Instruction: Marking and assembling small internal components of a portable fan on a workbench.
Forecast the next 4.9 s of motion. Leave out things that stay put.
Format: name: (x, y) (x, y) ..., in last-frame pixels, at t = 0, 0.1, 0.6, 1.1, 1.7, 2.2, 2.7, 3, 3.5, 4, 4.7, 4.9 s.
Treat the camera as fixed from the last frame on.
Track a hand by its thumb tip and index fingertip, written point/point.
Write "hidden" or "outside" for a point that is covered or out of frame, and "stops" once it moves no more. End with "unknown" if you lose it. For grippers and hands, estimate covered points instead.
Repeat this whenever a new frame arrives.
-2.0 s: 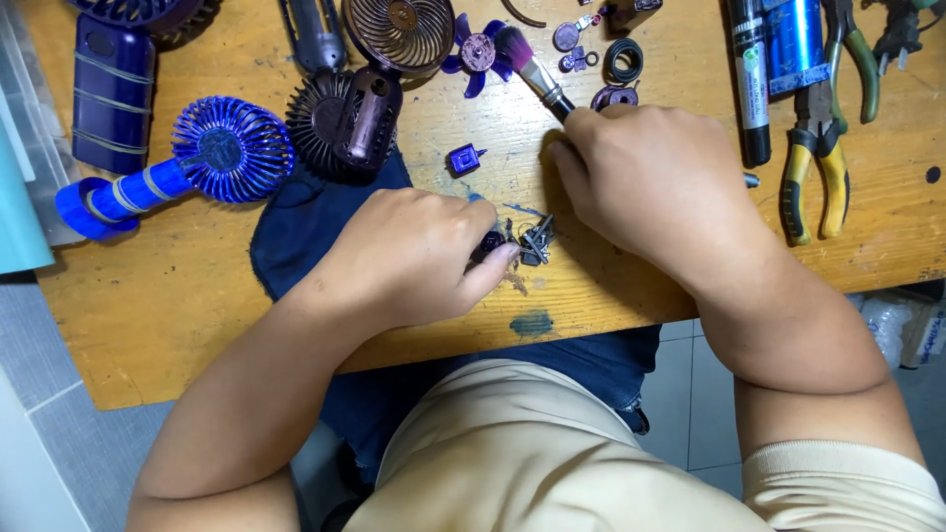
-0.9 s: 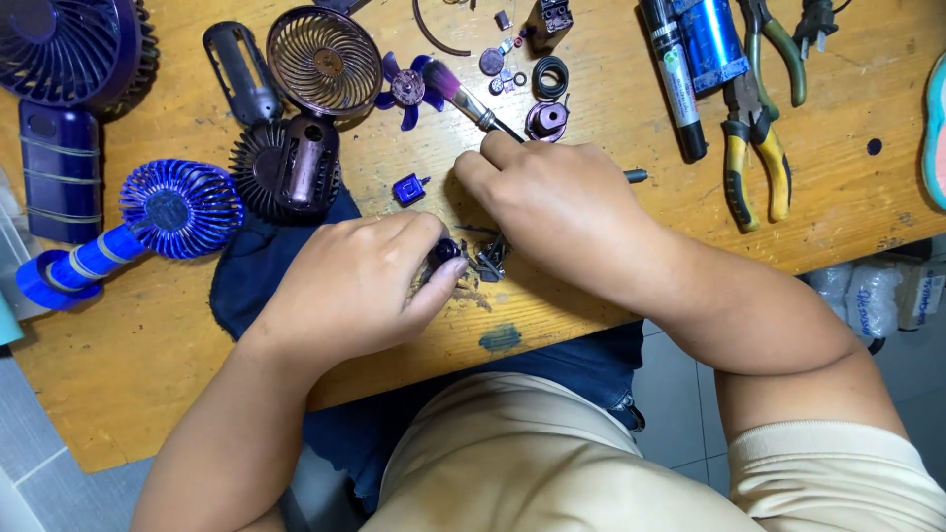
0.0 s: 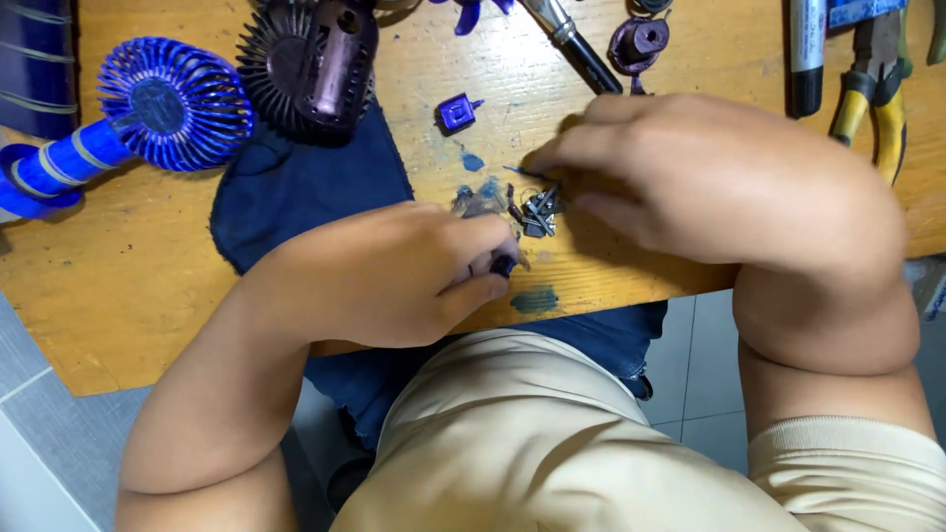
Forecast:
small purple motor housing: (503, 265) (504, 265) (505, 189) (516, 213) (504, 194) (497, 195) (496, 210) (487, 207) (482, 207) (474, 195) (484, 208) (486, 214)
magnet with cluster of screwdriver bits: (537, 211) (537, 215) (543, 130) (534, 122) (526, 129) (518, 161) (517, 153) (515, 140) hidden hidden (485, 148) (492, 147)
small metal screwdriver bit: (520, 171) (517, 170) (575, 107) hidden hidden hidden hidden hidden hidden hidden hidden hidden
left hand: (502, 288)/(476, 280) (499, 287)/(480, 272) (505, 213)/(516, 183) (513, 238)/(524, 205) (505, 221)/(506, 180) (495, 218)/(487, 183) (498, 232)/(491, 204) (490, 229)/(474, 204) (489, 233)/(466, 203) (474, 224)/(465, 183) (480, 236)/(478, 195) (483, 241)/(484, 200)
right hand: (578, 204)/(531, 161) (569, 201)/(540, 190) (590, 113)/(573, 95) (566, 114)/(563, 93) (558, 145)/(545, 97) (553, 177)/(528, 134) (530, 159)/(504, 120) (540, 138)/(528, 103) (505, 175)/(486, 128) (506, 170)/(490, 135) (516, 164)/(509, 142) (515, 159)/(513, 142)

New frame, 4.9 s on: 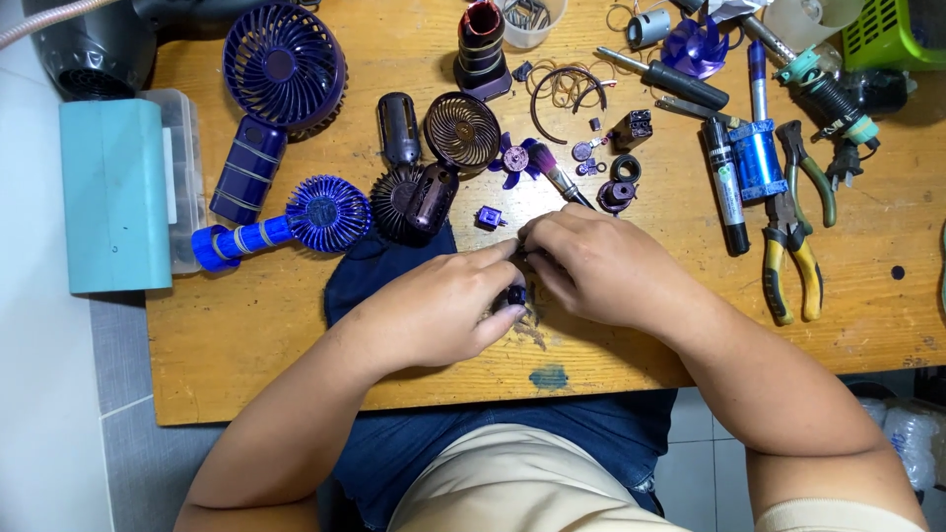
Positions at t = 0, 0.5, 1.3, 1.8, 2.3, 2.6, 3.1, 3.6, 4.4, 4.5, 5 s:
small purple motor housing: (514, 296) (514, 294) (536, 270) (520, 276) (522, 285) (522, 286) (520, 284) (515, 236) (510, 218) stops
dark gray precision screwdriver: hidden hidden hidden hidden hidden hidden hidden (594, 200) (655, 220) (654, 220) (646, 222)
small metal screwdriver bit: hidden hidden (547, 231) (564, 197) (541, 253) (540, 256) hidden hidden (530, 226) stops
left hand: (512, 312)/(513, 288) (515, 310)/(515, 290) (541, 286)/(550, 255) (526, 292)/(532, 265) (527, 302)/(523, 271) (526, 303)/(521, 274) (523, 301)/(518, 273) (514, 259)/(527, 214) (508, 233)/(520, 188) (510, 233)/(519, 191) (512, 234)/(523, 197)
right hand: (536, 262)/(536, 251) (540, 242)/(539, 225) (563, 218)/(552, 215) (574, 235)/(557, 196) (562, 271)/(531, 187) (569, 269)/(530, 246) (563, 267)/(529, 247) (591, 205)/(593, 187) (568, 225)/(551, 214) (566, 226)/(558, 214) (557, 223)/(554, 208)

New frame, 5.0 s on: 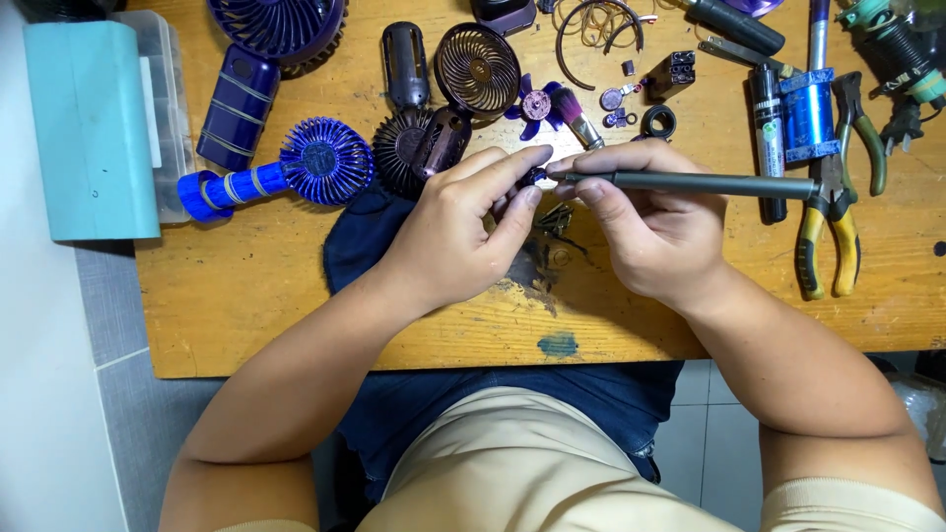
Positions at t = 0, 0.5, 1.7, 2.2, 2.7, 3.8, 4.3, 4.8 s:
small purple motor housing: (534, 177) (536, 177) (536, 203) (543, 216) (538, 209) (538, 203) (533, 189) (531, 195)
dark gray precision screwdriver: (687, 183) (687, 184) (672, 194) (677, 155) (694, 205) (690, 171) (669, 159) (661, 178)
left hand: (533, 192)/(547, 150) (532, 195)/(549, 152) (535, 202)/(552, 188) (542, 216)/(561, 201) (537, 210)/(561, 192) (548, 205)/(561, 188) (536, 200)/(534, 181) (536, 210)/(529, 187)
right hand: (584, 182)/(581, 164) (582, 186)/(576, 168) (559, 199)/(555, 192) (561, 196)/(556, 192) (574, 212)/(570, 204) (576, 191)/(568, 184) (568, 174)/(564, 173) (553, 203)/(569, 187)

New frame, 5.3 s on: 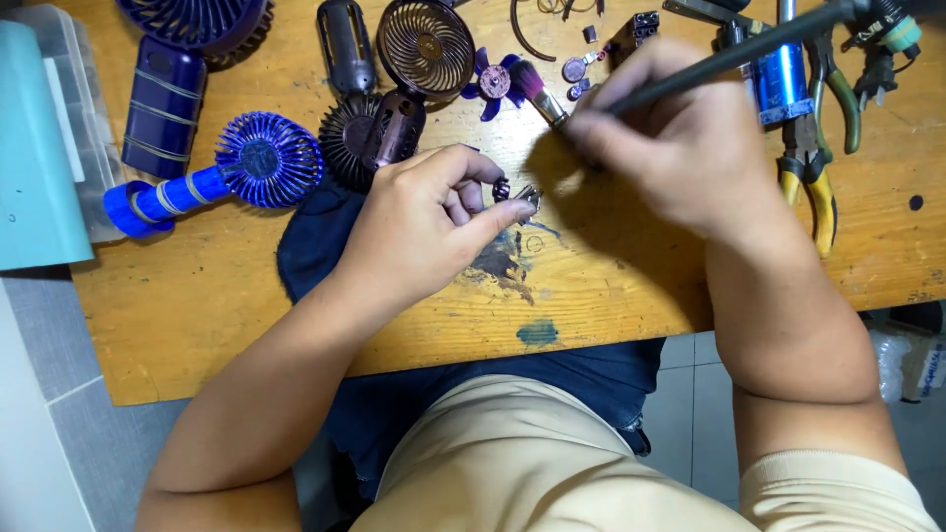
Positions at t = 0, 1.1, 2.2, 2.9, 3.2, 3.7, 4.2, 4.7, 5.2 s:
small purple motor housing: (501, 189) (486, 174) (477, 150) (499, 159) (499, 167) (498, 178) (497, 189) (492, 189) (480, 169)
dark gray precision screwdriver: (712, 68) (643, 166) (583, 237) (613, 290) stops
small motor rotor with shaft: hidden hidden hidden hidden hidden hidden hidden (520, 186) (558, 156)
left hand: (524, 212)/(491, 191) (495, 188)/(496, 159) (482, 173)/(480, 130) (486, 182)/(496, 136) (495, 189)/(504, 145) (514, 198)/(522, 148) (512, 203)/(524, 166) (506, 200)/(516, 173) (500, 187)/(495, 152)
right hand: (570, 121)/(599, 107) (569, 123)/(572, 117) (597, 214)/(574, 222) (535, 186)/(522, 155) (532, 174)/(517, 161) (528, 174)/(518, 167) (531, 184)/(528, 182) (541, 184)/(538, 181) (585, 149)/(585, 144)

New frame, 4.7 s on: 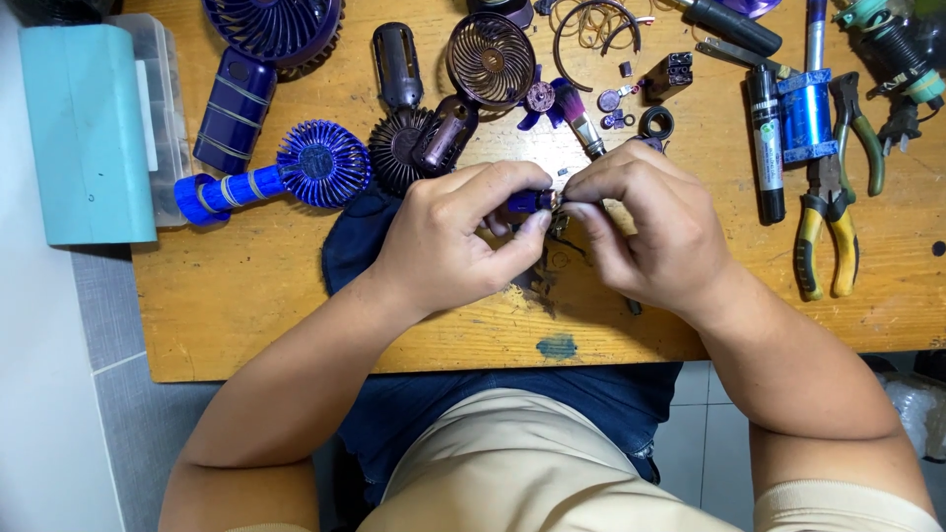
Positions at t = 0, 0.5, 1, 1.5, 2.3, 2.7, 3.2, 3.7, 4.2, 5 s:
small purple motor housing: (528, 201) (518, 181) (512, 171) (530, 185) (528, 182) (531, 187) (525, 179) (530, 185) (533, 198) (509, 171)
small motor rotor with shaft: (554, 199) (591, 175) (560, 151) hidden hidden (535, 153) stops
left hand: (540, 211)/(551, 187) (535, 199)/(534, 167) (525, 188)/(526, 152) (541, 208)/(550, 166) (539, 195)/(551, 148) (536, 200)/(555, 154) (533, 194)/(542, 153) (530, 197)/(554, 156) (538, 208)/(569, 172) (517, 192)/(511, 159)
right hand: (573, 199)/(570, 197) (616, 171)/(616, 167) (582, 145)/(591, 151) (548, 159)/(564, 148) (553, 198)/(541, 181) (553, 196)/(542, 189) (605, 223)/(610, 196) (556, 226)/(553, 184) (548, 223)/(538, 198) (647, 164)/(669, 153)

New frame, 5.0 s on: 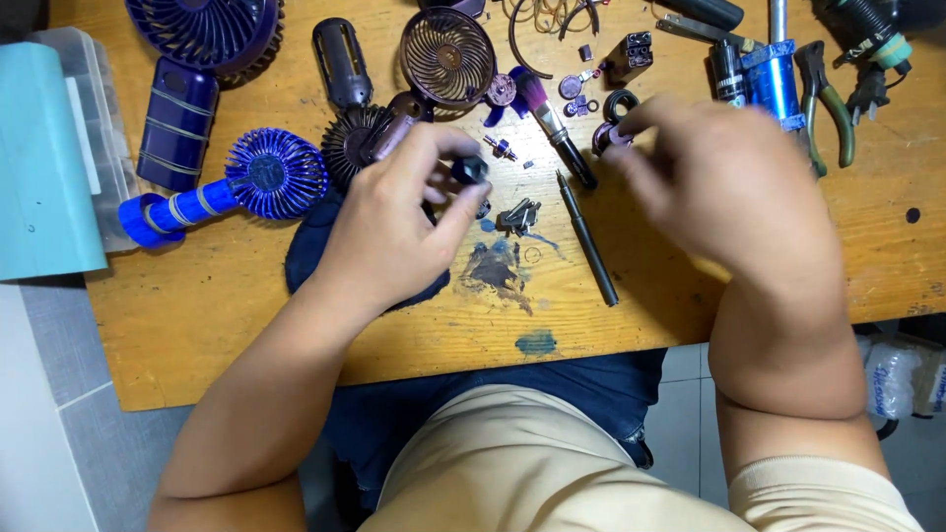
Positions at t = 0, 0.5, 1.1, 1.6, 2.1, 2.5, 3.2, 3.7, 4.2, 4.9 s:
small purple motor housing: (470, 170) (491, 203) (500, 209) (499, 201) (487, 171) (495, 178) (507, 196) stops
metal tweezers: (699, 30) (699, 30) (699, 30) (685, 18) (588, 219) (644, 203) (587, 229) (599, 225) (591, 228) (584, 237)
left hand: (480, 191)/(471, 157) (499, 228)/(492, 187) (505, 232)/(504, 192) (503, 224)/(509, 184) (492, 200)/(491, 151) (493, 202)/(498, 155) (489, 204)/(516, 171) (498, 213)/(519, 175) stops
right hand: (614, 152)/(637, 139) (844, 21)/(848, 66) (703, 27)/outside (697, 21)/(706, 10) (599, 161)/(579, 153) (575, 211)/(570, 185) (526, 220)/(525, 202) (535, 221)/(534, 196) (534, 223)/(529, 205) (526, 215)/(526, 200)

